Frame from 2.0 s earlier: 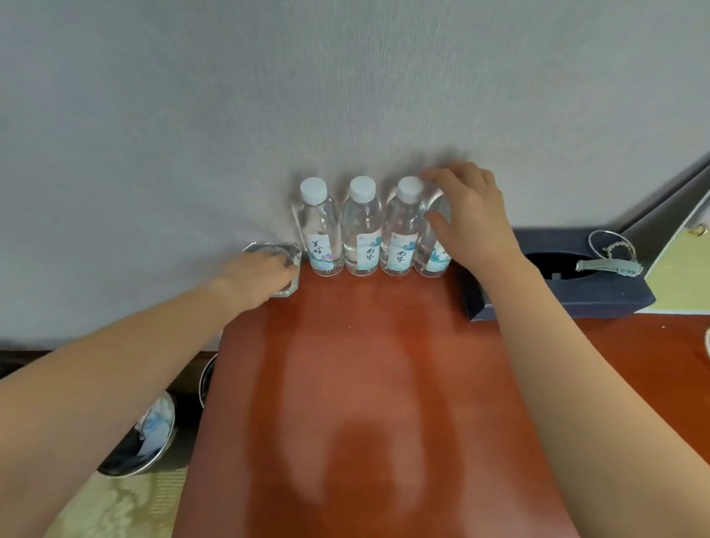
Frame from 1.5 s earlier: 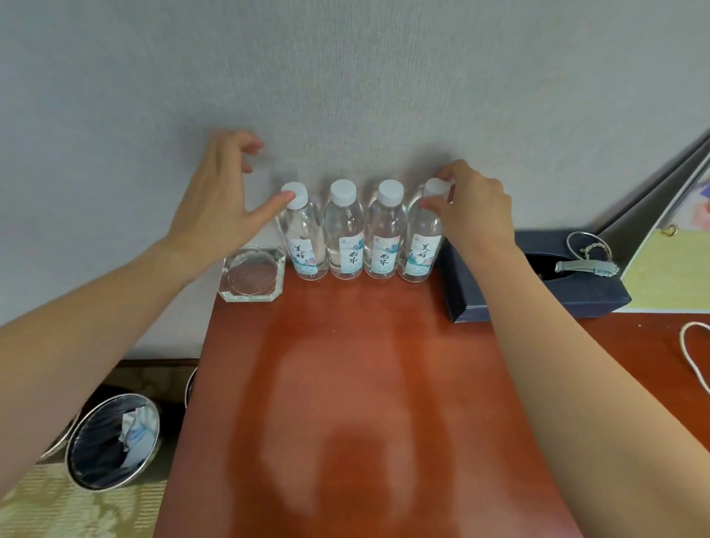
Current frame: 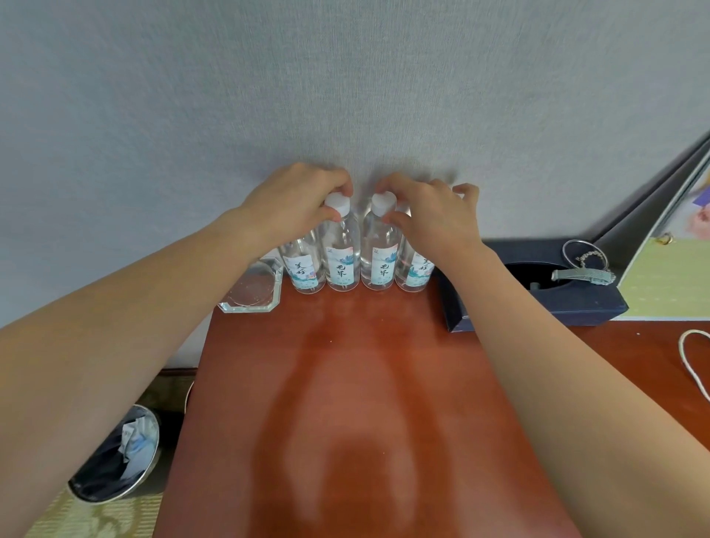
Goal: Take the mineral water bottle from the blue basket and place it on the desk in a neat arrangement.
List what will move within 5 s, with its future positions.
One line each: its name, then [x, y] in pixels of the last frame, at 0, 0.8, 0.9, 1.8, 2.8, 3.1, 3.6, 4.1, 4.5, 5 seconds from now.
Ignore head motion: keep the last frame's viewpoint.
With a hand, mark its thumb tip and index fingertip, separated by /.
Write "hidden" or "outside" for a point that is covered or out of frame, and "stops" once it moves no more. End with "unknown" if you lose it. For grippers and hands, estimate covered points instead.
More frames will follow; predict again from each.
white-capped water bottle: [302, 257] [301, 246] [299, 246] [306, 261] [310, 261] [309, 258] [307, 262] [300, 256] [268, 289] hidden
white-capped water bottle: [417, 261] [421, 245] [420, 244] [422, 244] [426, 244] [426, 244] [426, 245] [430, 248] [433, 261] hidden
left hand: [338, 216]/[346, 194] [285, 224]/[290, 205] [284, 224]/[289, 204] [357, 222]/[348, 173] [330, 219]/[338, 188] [326, 223]/[338, 188] [321, 221]/[337, 189] [290, 237]/[298, 185] outside unknown
right hand: [387, 206]/[383, 187] [422, 219]/[427, 195] [422, 219]/[426, 195] [457, 317]/[475, 253] [434, 223]/[439, 195] [428, 216]/[438, 195] [432, 210]/[436, 194] [429, 215]/[436, 184] [198, 291]/[187, 250] unknown

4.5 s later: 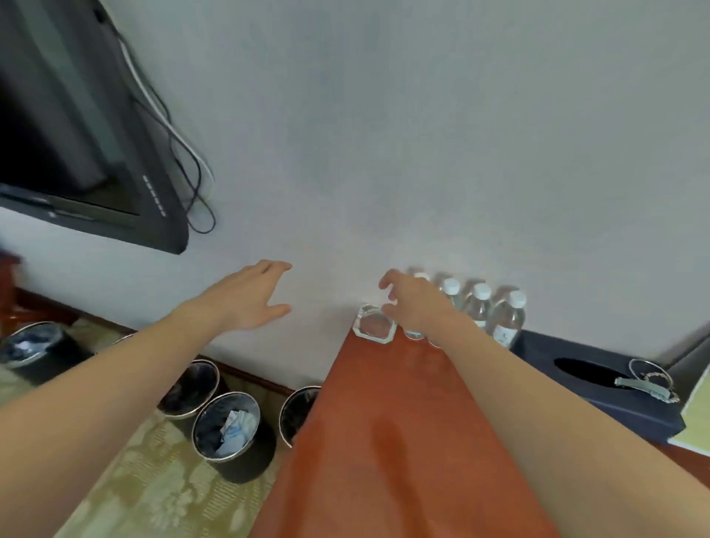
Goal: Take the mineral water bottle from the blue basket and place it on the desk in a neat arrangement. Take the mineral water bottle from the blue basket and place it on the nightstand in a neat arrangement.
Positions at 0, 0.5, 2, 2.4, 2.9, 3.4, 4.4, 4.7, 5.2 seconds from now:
left hand: [291, 305]/[288, 260] outside outside outside outside outside outside outside outside
right hand: [386, 304]/[383, 286] outside outside outside outside outside outside outside outside

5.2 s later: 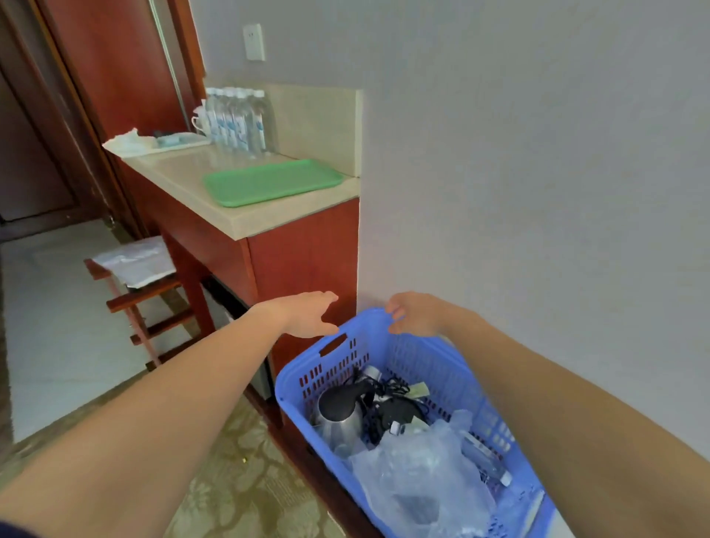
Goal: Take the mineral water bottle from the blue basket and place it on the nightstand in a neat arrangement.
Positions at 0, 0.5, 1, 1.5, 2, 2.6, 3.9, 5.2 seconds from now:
clear mineral water bottle: hidden hidden hidden hidden [380, 462] [380, 470] [403, 429] [406, 441]
clear mineral water bottle: hidden hidden hidden hidden hidden [407, 451] [435, 432] [419, 459]
left hand: [339, 326]/[336, 291] [363, 349]/[377, 323] [390, 403]/[407, 382] [387, 419]/[389, 416] [386, 455]/[384, 451] [381, 470]/[389, 450] [414, 401]/[411, 413] [419, 450]/[405, 443]
right hand: [391, 326]/[390, 310] [405, 363]/[413, 351] [420, 429]/[429, 420] [411, 424]/[412, 422] [409, 430]/[412, 418] [403, 445]/[405, 429] [424, 397]/[429, 403] [409, 466]/[420, 467]

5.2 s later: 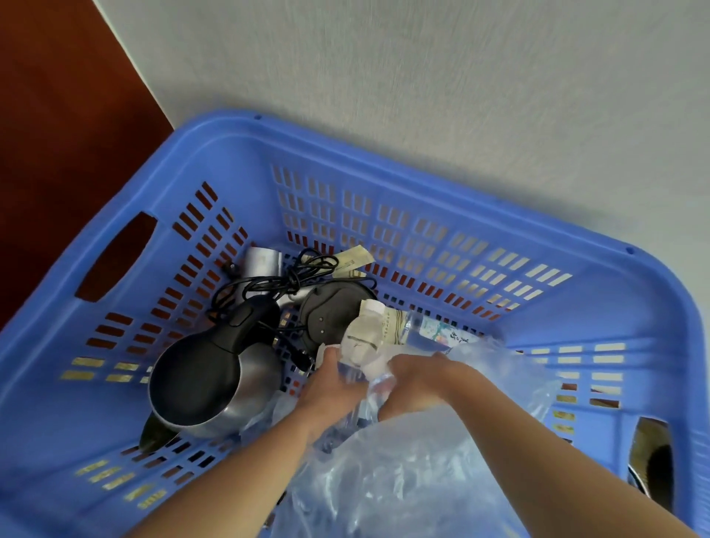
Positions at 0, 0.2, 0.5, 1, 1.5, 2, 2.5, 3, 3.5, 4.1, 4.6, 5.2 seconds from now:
clear mineral water bottle: [356, 361] [343, 356] [332, 297] hidden hidden hidden hidden hidden hidden hidden hidden hidden
clear mineral water bottle: [388, 388] [389, 373] [385, 318] hidden hidden hidden hidden hidden hidden hidden hidden hidden
left hand: [386, 375]/[354, 357] [363, 372]/[350, 346] [364, 305]/[351, 285] unknown
right hand: [376, 412]/[392, 398] [359, 378]/[385, 349] [375, 272]/[366, 286] unknown

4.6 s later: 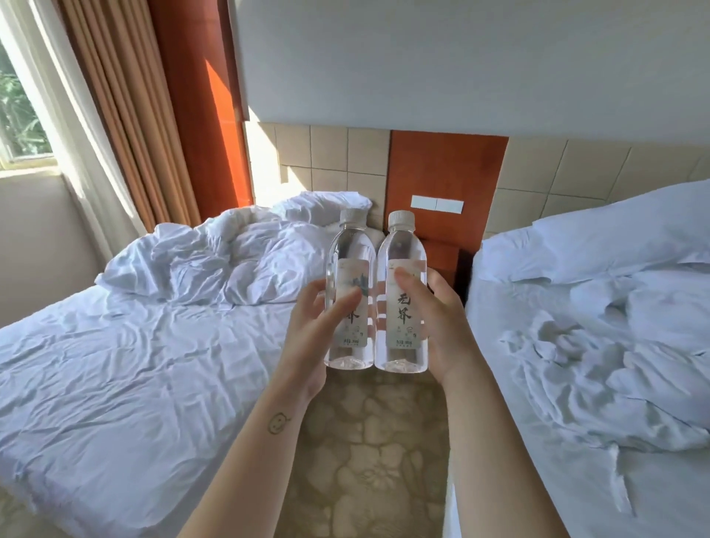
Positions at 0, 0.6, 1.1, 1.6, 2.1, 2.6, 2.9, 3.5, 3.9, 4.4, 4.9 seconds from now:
clear mineral water bottle: [351, 292] [392, 214] [428, 189] [427, 170] [440, 170] [439, 179] [433, 198] [427, 235] stops
clear mineral water bottle: [402, 294] [422, 221] [450, 193] [449, 174] [456, 173] [450, 182] [442, 201] [436, 236] stops
left hand: [358, 295]/[349, 286] [394, 210]/[392, 214] [432, 187]/[428, 190] [429, 167]/[428, 171] [441, 168]/[440, 171] [440, 176]/[439, 180] [434, 195]/[433, 198] [429, 234]/[428, 234] [428, 240]/[426, 237] [427, 242]/[424, 237] [428, 249]/[423, 237]
right hand: [395, 270]/[394, 265] [419, 205]/[425, 207] [448, 182]/[449, 186] [448, 166]/[449, 171] [455, 166]/[456, 169] [448, 176]/[449, 178] [441, 196]/[442, 197] [433, 234]/[436, 231] [432, 238]/[436, 233] [430, 241]/[434, 235] [429, 249]/[433, 244]

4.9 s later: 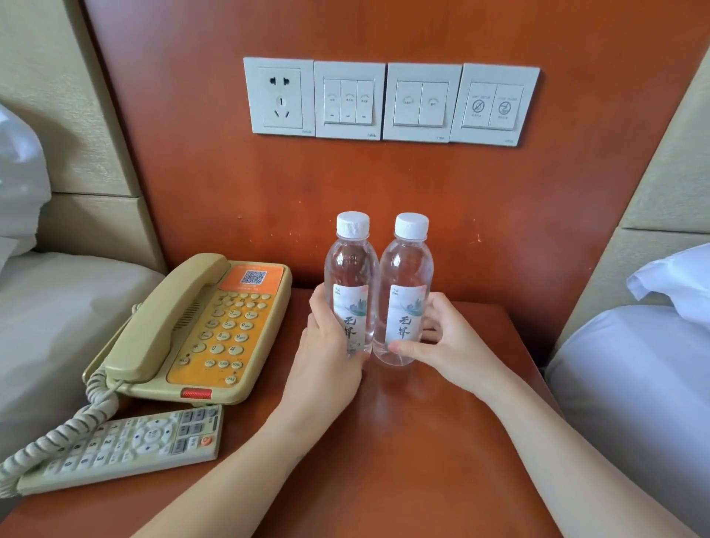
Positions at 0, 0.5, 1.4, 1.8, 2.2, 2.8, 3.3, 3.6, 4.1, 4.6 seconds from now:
clear mineral water bottle: [351, 289] [336, 257] [335, 241] [335, 241] [335, 242] [335, 241] [339, 241] [340, 241] [345, 241] [365, 245]
clear mineral water bottle: [404, 292] [380, 263] [375, 246] [375, 245] [375, 245] [374, 245] [379, 245] [380, 245] [385, 244] [405, 248]
left hand: [379, 345]/[344, 278] [343, 309]/[302, 252] [338, 288]/[306, 235] [343, 288]/[307, 236] [344, 295]/[312, 257] [354, 289]/[308, 246] [357, 287]/[324, 248] [358, 285]/[324, 248] [363, 284]/[330, 250] [377, 286]/[346, 251]
right hand: [387, 349]/[402, 305] [368, 309]/[385, 277] [363, 285]/[382, 260] [361, 285]/[383, 256] [368, 289]/[384, 267] [359, 289]/[383, 266] [366, 289]/[385, 264] [367, 289]/[386, 266] [371, 289]/[391, 267] [390, 290]/[410, 263]

